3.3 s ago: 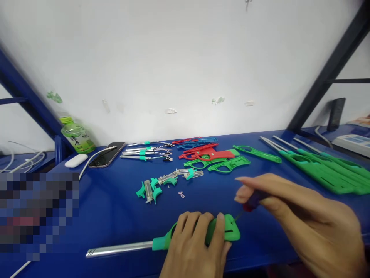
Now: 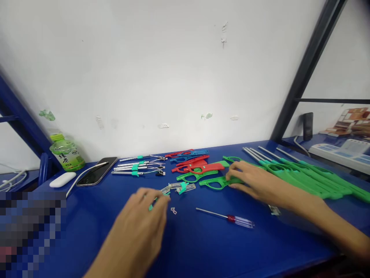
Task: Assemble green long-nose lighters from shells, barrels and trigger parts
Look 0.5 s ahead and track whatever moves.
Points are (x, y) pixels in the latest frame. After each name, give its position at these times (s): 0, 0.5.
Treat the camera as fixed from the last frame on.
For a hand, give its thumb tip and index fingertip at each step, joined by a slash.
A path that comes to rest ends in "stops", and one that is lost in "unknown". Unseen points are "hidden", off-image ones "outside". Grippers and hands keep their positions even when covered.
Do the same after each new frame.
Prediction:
green lighter shell half: (221, 182) (228, 184)
left hand: (160, 205)/(170, 199) (143, 178)/(144, 168)
right hand: (230, 185)/(227, 182) (240, 191)/(236, 189)

